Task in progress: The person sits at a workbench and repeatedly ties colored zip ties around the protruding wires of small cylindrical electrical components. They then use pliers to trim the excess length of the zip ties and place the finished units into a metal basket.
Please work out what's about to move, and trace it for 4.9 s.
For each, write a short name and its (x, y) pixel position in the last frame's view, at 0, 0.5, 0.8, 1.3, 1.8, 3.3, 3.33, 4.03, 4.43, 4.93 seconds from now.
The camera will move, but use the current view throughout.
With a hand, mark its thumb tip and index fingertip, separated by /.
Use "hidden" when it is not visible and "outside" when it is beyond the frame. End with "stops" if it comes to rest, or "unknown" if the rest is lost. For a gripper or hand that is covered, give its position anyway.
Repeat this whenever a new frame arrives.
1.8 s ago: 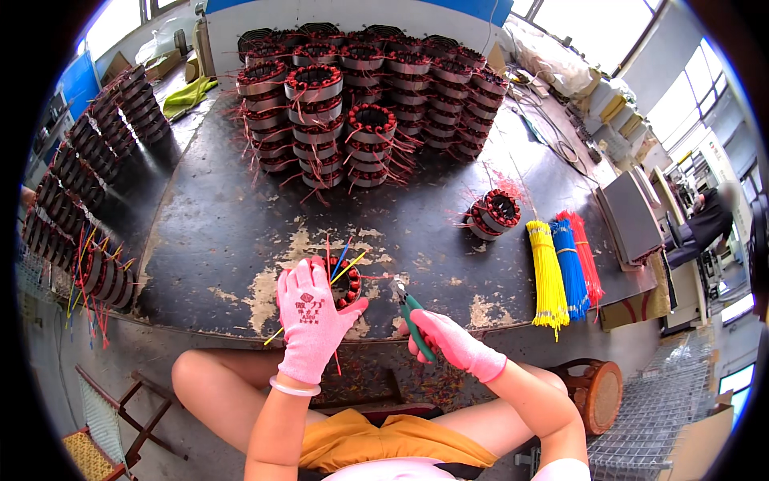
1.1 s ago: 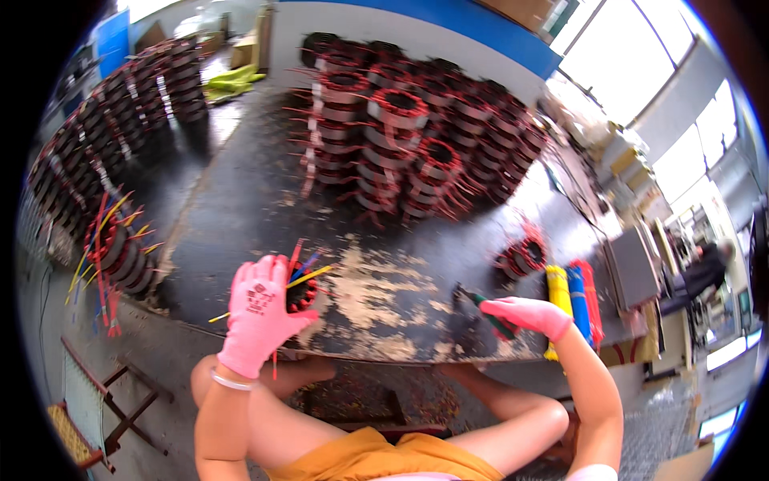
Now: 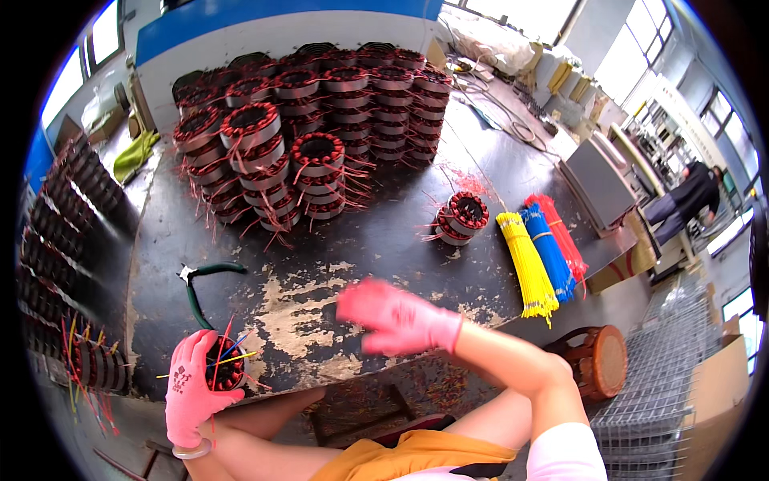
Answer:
wound stator with colored leads: (220, 364) (224, 365) (227, 363) (226, 363) (186, 401) (69, 358) (69, 352) (72, 361) stops
red-wound ring stator: (466, 212) (466, 212) (466, 212) (466, 212) (466, 212) (466, 212) (466, 212) (463, 214) (397, 305) (401, 310)
left hand: (237, 397)/(213, 335) (229, 398)/(206, 339) (225, 394)/(207, 336) (237, 393)/(211, 334) (225, 400)/(178, 350) (71, 332)/(53, 320) (71, 332)/(52, 320) (372, 349)/(361, 315) (354, 349)/(351, 321) (412, 337)/(414, 313)
right hand: (371, 340)/(348, 303) (460, 339)/(469, 294) (401, 318)/(418, 267) (355, 296)/(357, 254) (356, 304)/(353, 264) (364, 340)/(355, 306) (362, 340)/(354, 306) (465, 239)/(469, 222) (389, 338)/(400, 324) (558, 318)/(558, 332)

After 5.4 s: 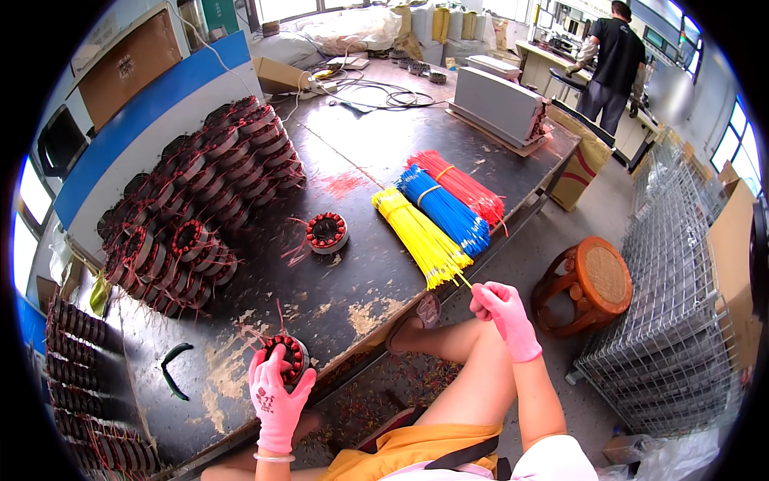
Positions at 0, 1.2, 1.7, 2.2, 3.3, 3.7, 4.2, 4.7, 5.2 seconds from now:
red-wound ring stator: (284, 358) (282, 384) (282, 386) (282, 386) (282, 386) hidden hidden hidden hidden
yellow lead wire: (463, 278) (262, 384) (263, 381) (268, 387) stops
left hand: (305, 374)/(286, 353) (276, 363)/(273, 348) (278, 358)/(272, 337) (293, 364)/(288, 354) (307, 368)/(301, 360) stops
right hand: (475, 284)/(475, 302) (325, 379)/(321, 374) (284, 353)/(293, 359) (314, 363)/(309, 356) (318, 355)/(308, 331) (310, 359)/(317, 370) (314, 356)/(322, 354) (312, 365)/(316, 364) (308, 362)/(318, 358)

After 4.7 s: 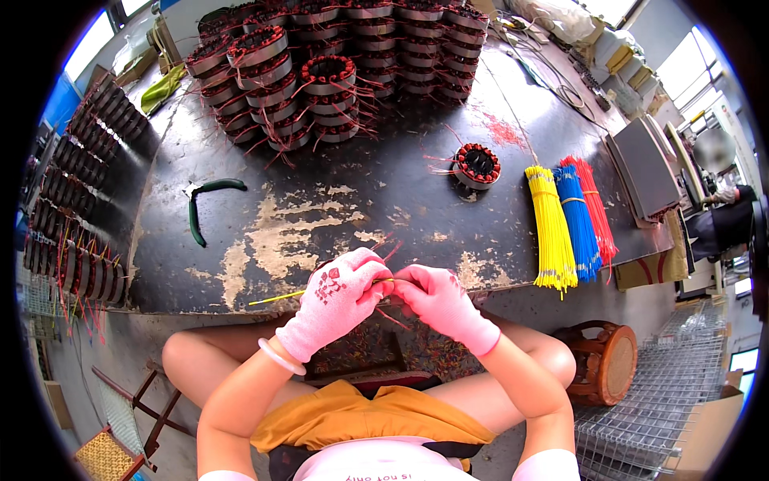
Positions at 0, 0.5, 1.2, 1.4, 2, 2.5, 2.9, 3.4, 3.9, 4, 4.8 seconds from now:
left hand: (382, 286)/(382, 277) (384, 288)/(384, 281) (382, 286)/(385, 278) (384, 287)/(383, 277) (380, 289)/(380, 281) (378, 287)/(380, 279) (376, 288)/(381, 281) (378, 289)/(379, 282) (376, 288)/(379, 281) (376, 287)/(379, 280) (342, 258)/(344, 243)
right hand: (390, 287)/(389, 286) (389, 283)/(398, 282) (403, 294)/(406, 277) (396, 301)/(398, 274) (441, 307)/(454, 310) (399, 283)/(394, 263) (401, 287)/(396, 281) (396, 273)/(390, 290) (422, 281)/(426, 279) (423, 278)/(431, 269) (474, 259)/(472, 263)

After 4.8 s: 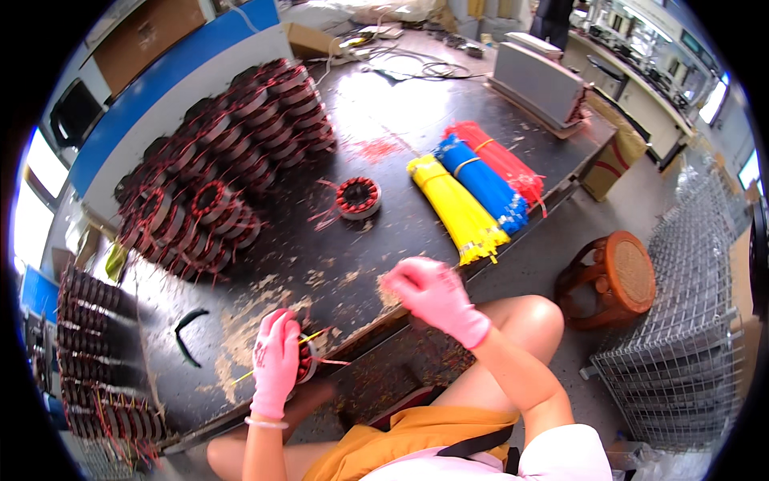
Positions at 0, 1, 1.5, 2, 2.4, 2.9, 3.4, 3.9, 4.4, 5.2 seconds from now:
blue lead wire: hidden (509, 205) (267, 373) (282, 353) (277, 352) (281, 354) (279, 359) (278, 360) (277, 360) (281, 347)
left hand: (292, 329)/(291, 317) (293, 327)/(288, 307) (277, 365)/(277, 351) (296, 329)/(291, 311) (305, 329)/(295, 317) (303, 330)/(297, 317) (317, 337)/(314, 329) (319, 338)/(313, 331) (325, 340)/(317, 332) (328, 335)/(323, 326)
right hand: (386, 279)/(394, 281) (537, 228)/(528, 245) (336, 342)/(342, 322) (313, 327)/(321, 327) (343, 291)/(338, 293) (321, 328)/(320, 323) (333, 328)/(322, 320) (327, 322)/(321, 318) (329, 325)/(325, 319) (345, 331)/(326, 314)

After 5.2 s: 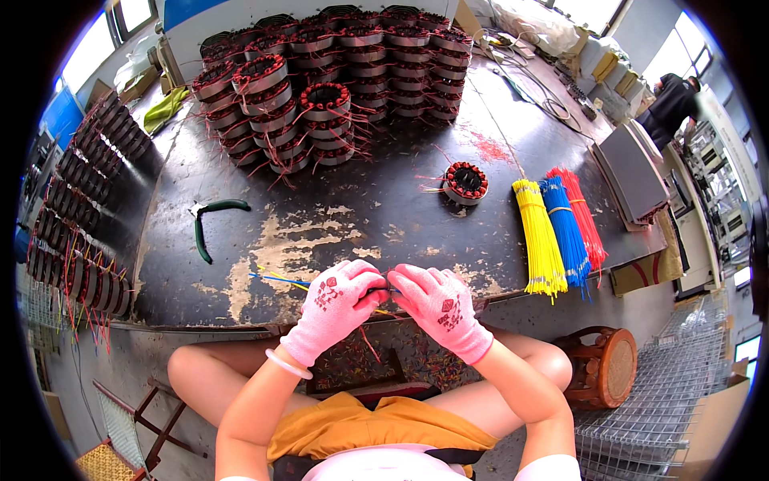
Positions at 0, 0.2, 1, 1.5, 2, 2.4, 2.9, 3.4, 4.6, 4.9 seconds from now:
right hand: (397, 298)/(393, 275) (399, 298)/(391, 278) (392, 307)/(393, 286) (395, 298)/(404, 279) (398, 300)/(397, 295) (395, 287)/(400, 291) (396, 298)/(392, 304) (419, 327)/(441, 327) (400, 299)/(403, 293) (399, 293)/(401, 296)

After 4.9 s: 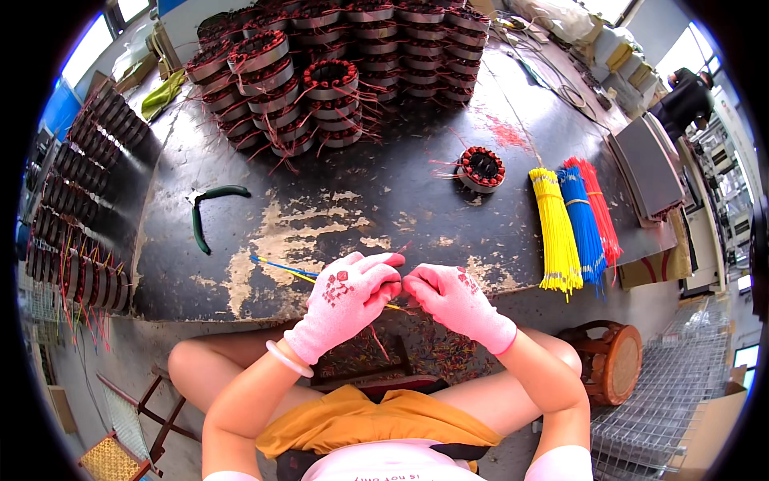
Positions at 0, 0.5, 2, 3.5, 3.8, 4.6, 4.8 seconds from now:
red lead wire: hidden hidden hidden (464, 342) (321, 311) (326, 292) (324, 298)
left hand: (389, 290)/(391, 284) (385, 290)/(389, 283) (358, 276)/(364, 260) (438, 339)/(461, 336) (370, 297)/(386, 288) (366, 272)/(371, 255) (376, 281)/(380, 270)
right hand: (408, 286)/(410, 289) (415, 292)/(416, 283) (384, 280)/(394, 282) (473, 353)/(492, 349) (455, 299)/(456, 274) (394, 272)/(391, 265) (411, 273)/(407, 265)

